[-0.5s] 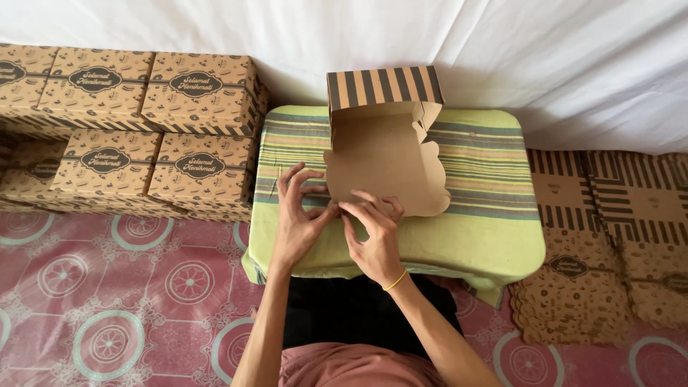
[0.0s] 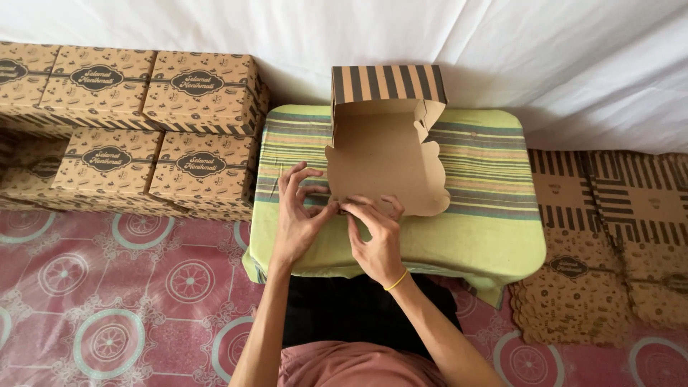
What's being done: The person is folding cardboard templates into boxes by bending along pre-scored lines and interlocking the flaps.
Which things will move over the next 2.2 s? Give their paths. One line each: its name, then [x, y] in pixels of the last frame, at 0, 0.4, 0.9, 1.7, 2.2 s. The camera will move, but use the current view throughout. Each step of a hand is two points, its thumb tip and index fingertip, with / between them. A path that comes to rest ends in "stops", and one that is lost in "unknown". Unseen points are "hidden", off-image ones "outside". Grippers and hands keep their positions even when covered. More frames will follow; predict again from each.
left hand: [339, 203]/[321, 175] [344, 208]/[333, 186] [342, 207]/[339, 199] [345, 211]/[342, 192] [348, 211]/[346, 205]

